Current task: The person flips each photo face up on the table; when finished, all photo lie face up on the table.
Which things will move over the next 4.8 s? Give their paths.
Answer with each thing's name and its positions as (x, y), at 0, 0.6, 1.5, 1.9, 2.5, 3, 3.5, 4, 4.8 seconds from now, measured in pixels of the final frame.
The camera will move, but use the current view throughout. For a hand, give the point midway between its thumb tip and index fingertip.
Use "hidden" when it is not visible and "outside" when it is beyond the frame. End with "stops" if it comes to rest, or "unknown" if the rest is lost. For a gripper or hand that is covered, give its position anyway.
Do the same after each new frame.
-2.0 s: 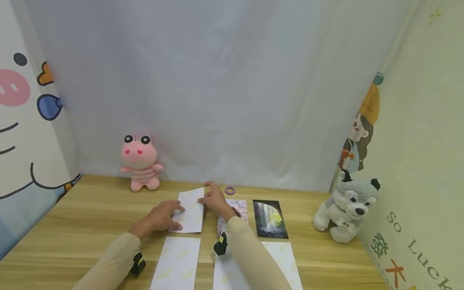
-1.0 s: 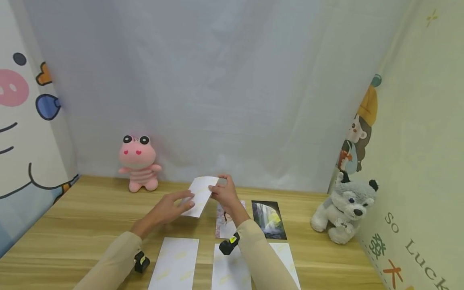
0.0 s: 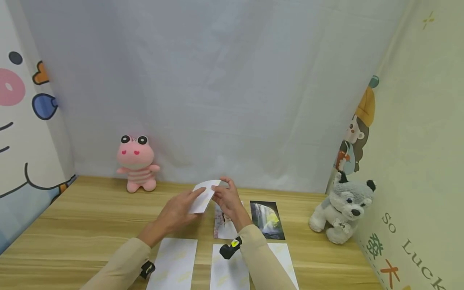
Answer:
potted monstera plant photo: (204, 196) (206, 194) (203, 196) (202, 194) (201, 194) (203, 194) (203, 199) (201, 209) (196, 211)
left hand: (203, 198) (201, 196) (200, 192) (198, 188) (197, 185) (199, 186) (191, 179) (197, 185) (194, 189)
right hand: (215, 180) (211, 178) (212, 180) (211, 187) (211, 186) (213, 187) (214, 188) (211, 190) (210, 190)

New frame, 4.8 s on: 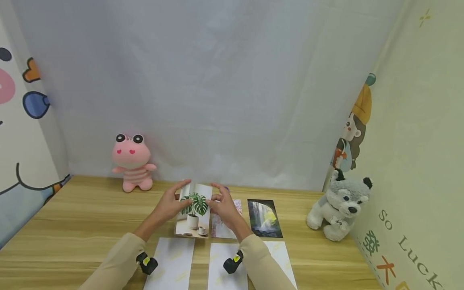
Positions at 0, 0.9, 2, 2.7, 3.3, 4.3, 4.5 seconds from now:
potted monstera plant photo: (194, 210) (191, 206) (186, 211) (183, 210) stops
left hand: (191, 188) (187, 185) (184, 191) (182, 195) (181, 199) stops
right hand: (207, 189) (203, 208) (200, 211) (194, 211) (192, 213) stops

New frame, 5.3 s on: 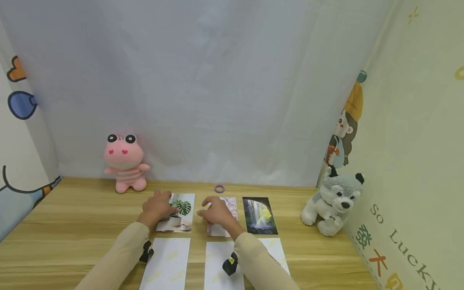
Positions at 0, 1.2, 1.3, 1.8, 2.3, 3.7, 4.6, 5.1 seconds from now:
left hand: (175, 200) (191, 199) (197, 202) (229, 227) (251, 260) (257, 271) stops
right hand: (199, 205) (234, 202) (238, 202) (255, 210) (269, 217) (274, 235) (271, 235) (271, 232)

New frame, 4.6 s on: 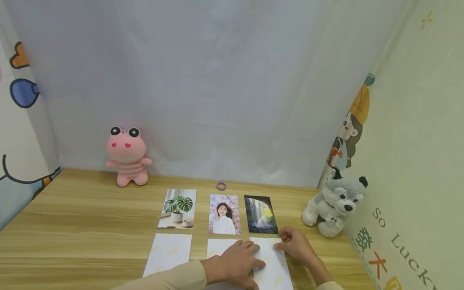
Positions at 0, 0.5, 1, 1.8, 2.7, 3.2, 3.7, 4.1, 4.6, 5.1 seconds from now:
jungle palm plant photo: (272, 264) (272, 263) (273, 262) (273, 250) (269, 236) (269, 232) (266, 232) (264, 230) (266, 223) (263, 224)
left hand: (259, 269) (259, 270) (258, 270) (271, 259) (269, 240) (263, 238) (261, 235) (259, 228) (257, 220) (256, 216)
right hand: (272, 235) (272, 232) (269, 231) (274, 218) (273, 209) (272, 207) (270, 206) (271, 203) (271, 208) (268, 210)

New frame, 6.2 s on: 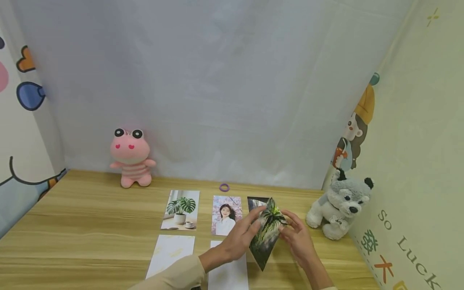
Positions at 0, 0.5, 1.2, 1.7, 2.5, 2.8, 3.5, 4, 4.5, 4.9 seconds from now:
jungle palm plant photo: (265, 233) (265, 241) (262, 239) (263, 235) (270, 249) (275, 258) (278, 265) stops
left hand: (259, 208) (263, 210) (257, 212) (255, 207) (257, 221) (258, 230) (259, 242) (260, 243) (260, 247) (260, 243)
right hand: (273, 214) (271, 215) (271, 212) (270, 224) (276, 237) (279, 244) (279, 253) (279, 255) (279, 253) (279, 249)

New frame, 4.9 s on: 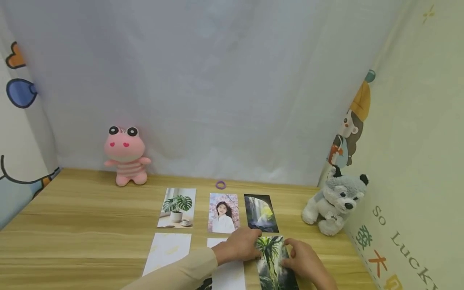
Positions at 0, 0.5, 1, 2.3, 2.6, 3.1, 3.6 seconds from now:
left hand: (257, 240) (241, 240) (222, 268) (217, 279) (217, 279) (217, 278) (220, 274)
right hand: (275, 246) (266, 230) (244, 232) (230, 232) (230, 230) (228, 237) (229, 229)

